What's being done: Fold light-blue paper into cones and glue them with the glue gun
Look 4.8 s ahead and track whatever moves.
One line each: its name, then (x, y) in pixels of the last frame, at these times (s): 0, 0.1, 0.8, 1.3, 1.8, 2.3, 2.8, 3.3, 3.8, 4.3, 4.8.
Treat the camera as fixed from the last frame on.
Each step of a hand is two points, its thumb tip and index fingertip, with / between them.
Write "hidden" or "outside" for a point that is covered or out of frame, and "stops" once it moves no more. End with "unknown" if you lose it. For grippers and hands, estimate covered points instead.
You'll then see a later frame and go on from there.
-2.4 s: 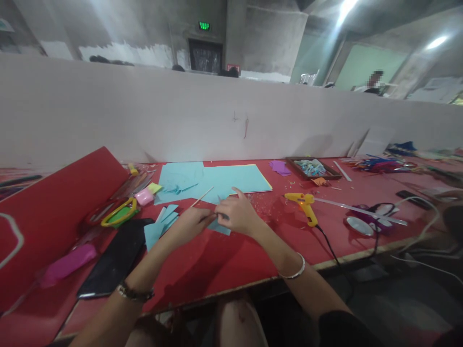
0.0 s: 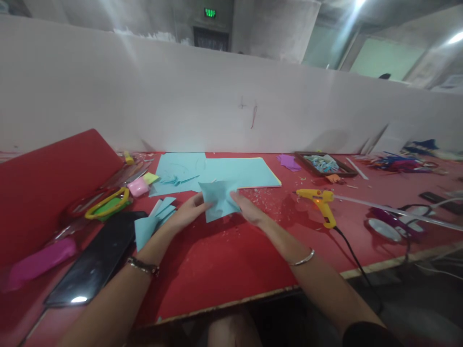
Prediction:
light-blue paper square: (219, 200) (221, 201) (218, 195) (220, 194) (215, 192) (212, 179) (217, 188) (217, 191) (216, 192) (216, 196) (216, 200)
left hand: (214, 204)/(218, 196) (215, 208)/(219, 200) (207, 201)/(206, 202) (207, 192)/(209, 204) (216, 202)/(206, 214) (207, 189)/(210, 194) (216, 196)/(214, 206) (219, 204)/(218, 205) (222, 205)/(219, 206) (219, 208)/(218, 208) (220, 215)/(224, 208)

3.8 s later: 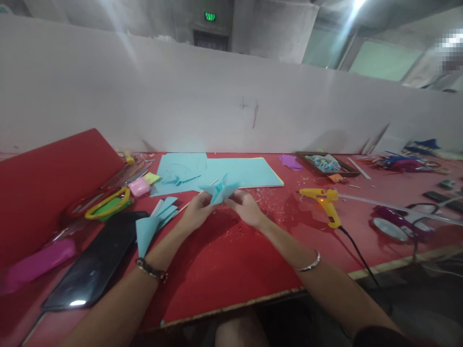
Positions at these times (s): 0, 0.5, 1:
left hand: (225, 204)/(222, 205) (222, 207)/(221, 207) (223, 215)/(227, 207)
right hand: (222, 200)/(221, 201) (220, 203)/(218, 200) (219, 209)/(213, 206)

